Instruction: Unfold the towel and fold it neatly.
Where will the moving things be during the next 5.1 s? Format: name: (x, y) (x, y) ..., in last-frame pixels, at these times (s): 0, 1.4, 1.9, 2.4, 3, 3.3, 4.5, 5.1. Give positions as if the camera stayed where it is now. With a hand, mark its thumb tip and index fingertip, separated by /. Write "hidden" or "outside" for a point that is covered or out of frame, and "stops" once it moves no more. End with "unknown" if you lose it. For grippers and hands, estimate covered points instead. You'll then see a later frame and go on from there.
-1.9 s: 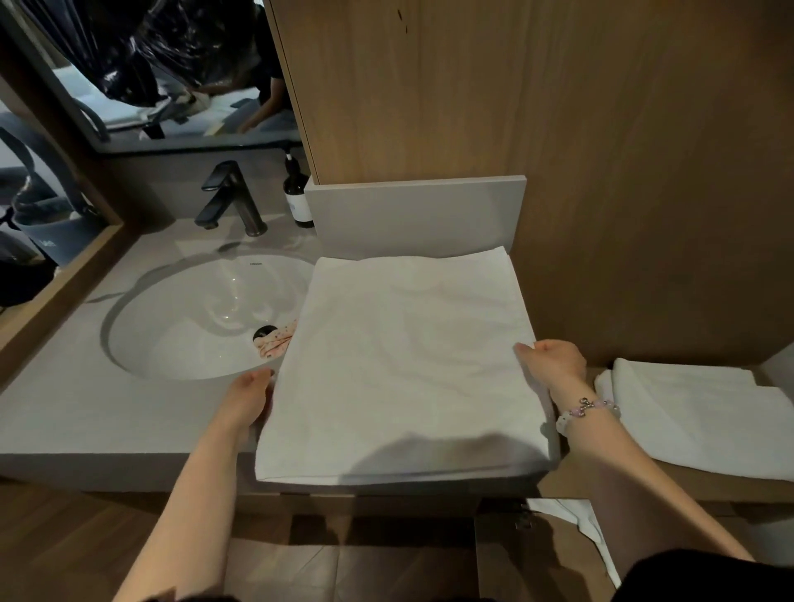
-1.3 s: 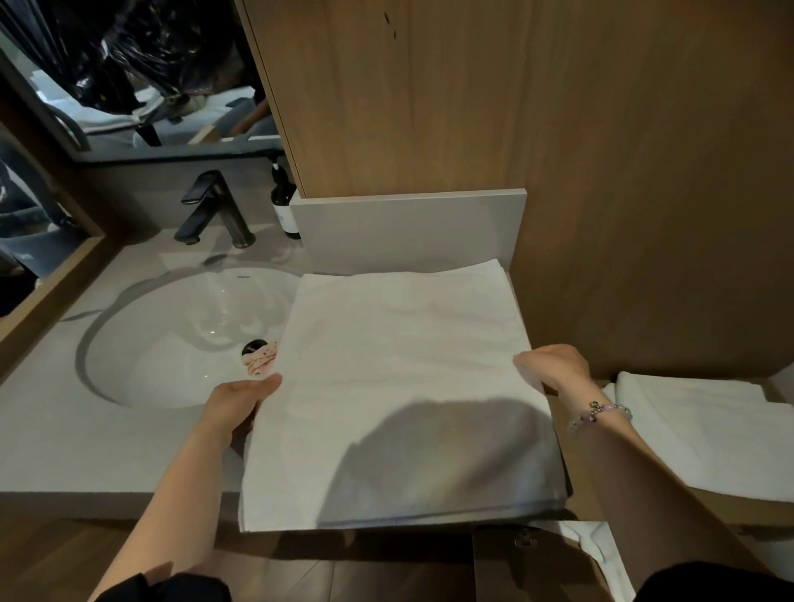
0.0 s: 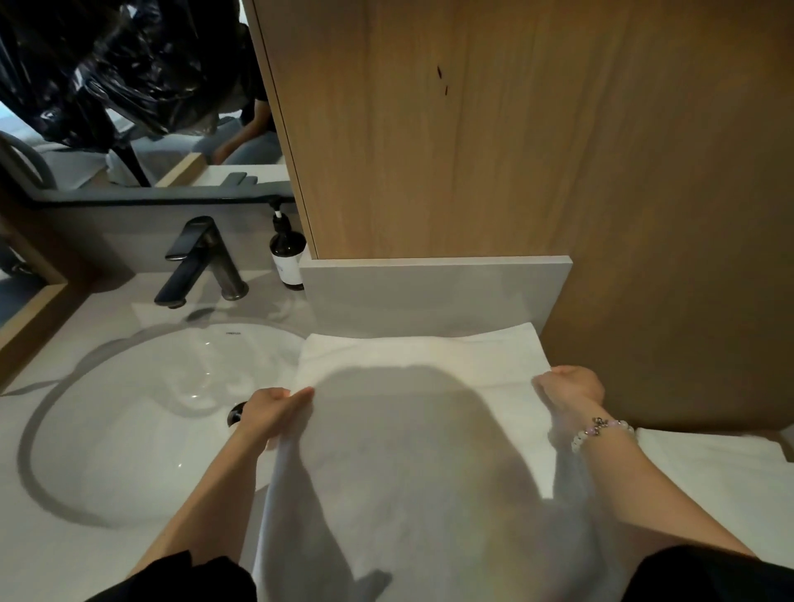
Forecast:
white hand towel with label: (424, 478) (430, 450) (429, 455) (427, 478) (425, 479) (430, 481) (431, 477) (431, 473)
left hand: (311, 386)/(288, 407) (288, 320)/(294, 321) (280, 336)/(283, 337) (261, 439)/(273, 436) (285, 446)/(283, 451) (286, 461)/(284, 454) (303, 449)/(278, 434) (294, 384)/(289, 405)
right hand: (536, 390)/(536, 384) (541, 328)/(536, 312) (558, 346)/(556, 339) (560, 446)/(559, 445) (552, 429)/(557, 426) (560, 434)/(565, 427) (550, 360)/(550, 381) (526, 370)/(541, 376)

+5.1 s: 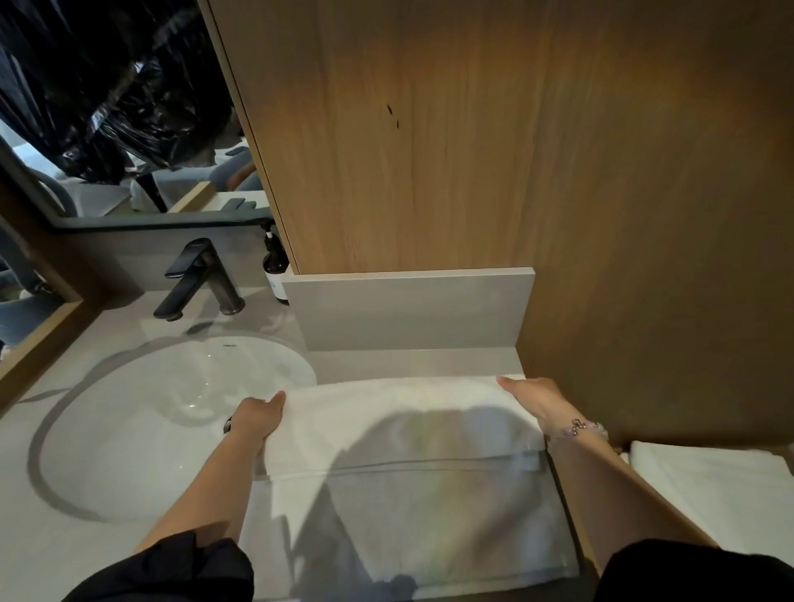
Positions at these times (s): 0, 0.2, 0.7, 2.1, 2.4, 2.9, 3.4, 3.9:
left hand: (279, 392)/(276, 412) (274, 397)/(274, 407) (267, 426)/(253, 451) (256, 470)/(263, 450) (262, 464)/(253, 435) (386, 422)/(368, 387) (332, 424)/(297, 395) (365, 510)/(346, 447)
right hand: (498, 377)/(517, 384) (501, 388)/(505, 391) (518, 396)/(525, 439) (515, 429)/(527, 443) (524, 442)/(541, 423) (398, 435)/(400, 407) (448, 414)/(471, 370) (441, 484)/(451, 425)

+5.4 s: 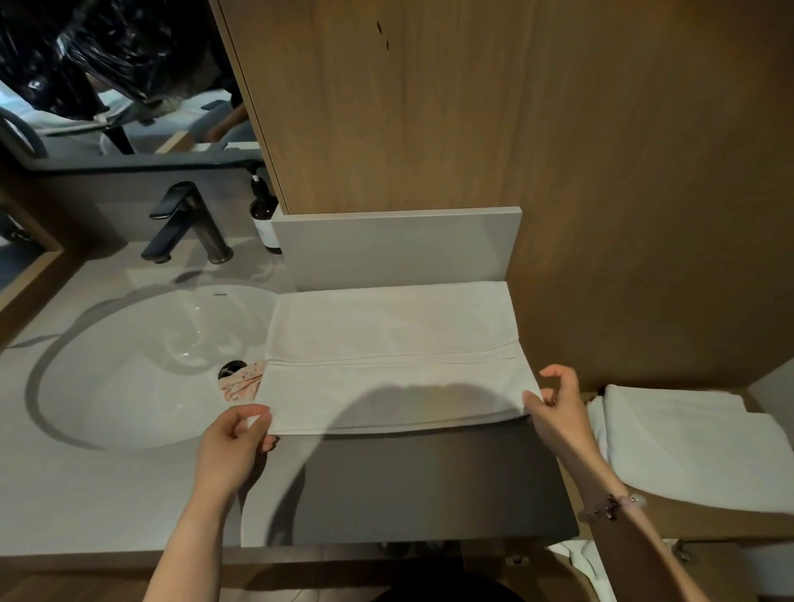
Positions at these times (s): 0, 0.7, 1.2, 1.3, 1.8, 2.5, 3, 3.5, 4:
white hand towel with label: (395, 360) (387, 325) (387, 319) (388, 319) (392, 319) (394, 312) (395, 316) (396, 320) (387, 354)
left hand: (267, 415)/(271, 411) (257, 333)/(254, 345) (280, 295)/(266, 308) (282, 296)/(271, 309) (285, 294)/(272, 293) (400, 314)/(388, 292) (370, 318)/(348, 292) (323, 319)/(307, 297) (339, 364)/(298, 361)
right hand: (524, 394)/(530, 375) (513, 302)/(510, 311) (496, 287)/(501, 292) (495, 287)/(500, 291) (494, 291)/(505, 294) (446, 289)/(449, 286) (423, 311)/(435, 284) (439, 308)/(461, 288) (402, 340)/(413, 324)

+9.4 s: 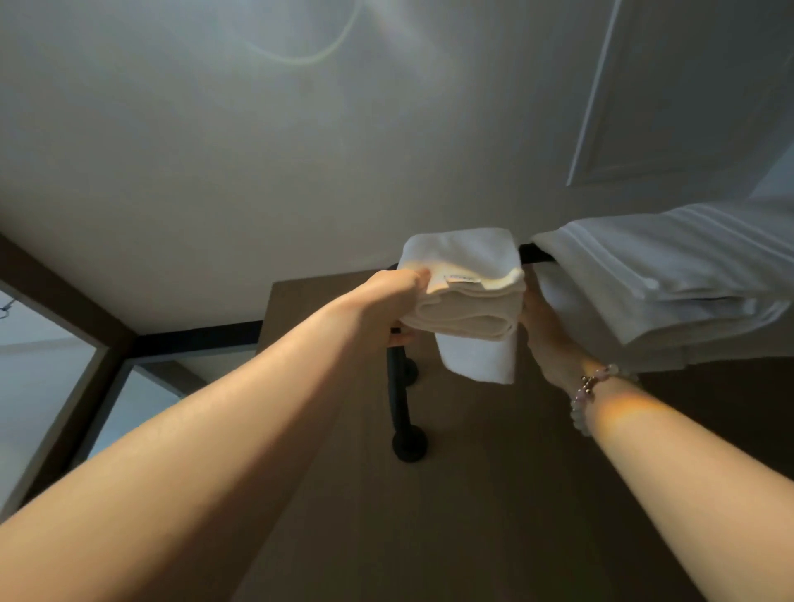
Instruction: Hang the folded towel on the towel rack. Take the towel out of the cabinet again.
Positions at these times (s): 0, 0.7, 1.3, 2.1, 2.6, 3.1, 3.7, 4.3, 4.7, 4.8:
white hand towel with label: (466, 295) (450, 297) (473, 298) (511, 290) (502, 292) hidden hidden hidden hidden hidden
left hand: (425, 269)/(430, 290) (416, 265)/(420, 291) (478, 304)/(471, 315) (503, 295)/(496, 308) (490, 298)/(490, 306) outside unknown
right hand: (523, 269)/(503, 271) (493, 313)/(526, 285) (485, 291)/(488, 301) (538, 295)/(540, 307) (516, 297)/(520, 316) outside unknown

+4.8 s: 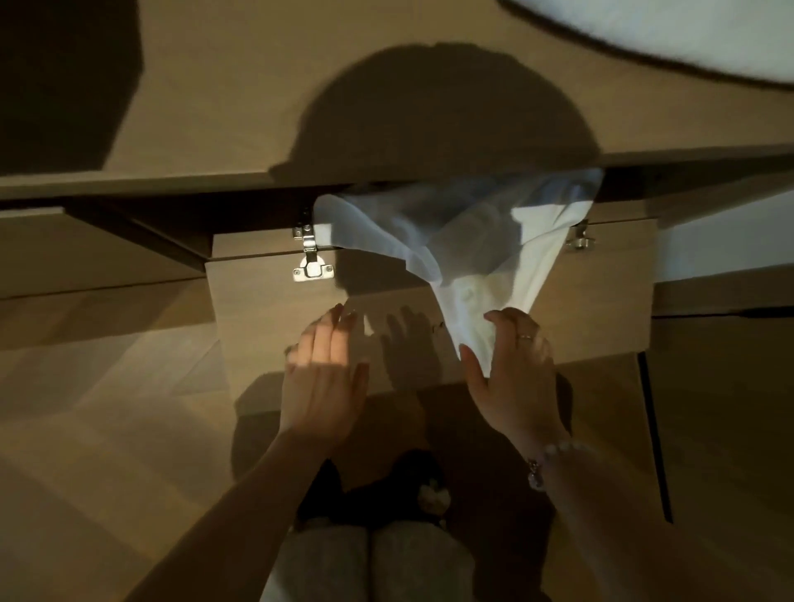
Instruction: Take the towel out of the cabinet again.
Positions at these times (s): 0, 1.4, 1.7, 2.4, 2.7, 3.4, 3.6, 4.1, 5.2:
crumpled white towel: (474, 242) (472, 254) (491, 280) (588, 21) outside outside (339, 4) stops
wooden flap cabinet door: (434, 317) (434, 317) (434, 317) (434, 317) (434, 317) (434, 317) (434, 317) (434, 317) (449, 352)
left hand: (367, 352)/(347, 315) (448, 273)/(433, 232) (467, 267)/(453, 238) outside outside outside (287, 282)/(267, 254) (364, 405)/(366, 411) (340, 447)/(356, 395)
right hand: (464, 336)/(491, 313) (455, 278)/(469, 249) (489, 272)/(487, 262) outside outside outside (463, 254)/(459, 232) (438, 387)/(433, 392) (491, 394)/(472, 397)

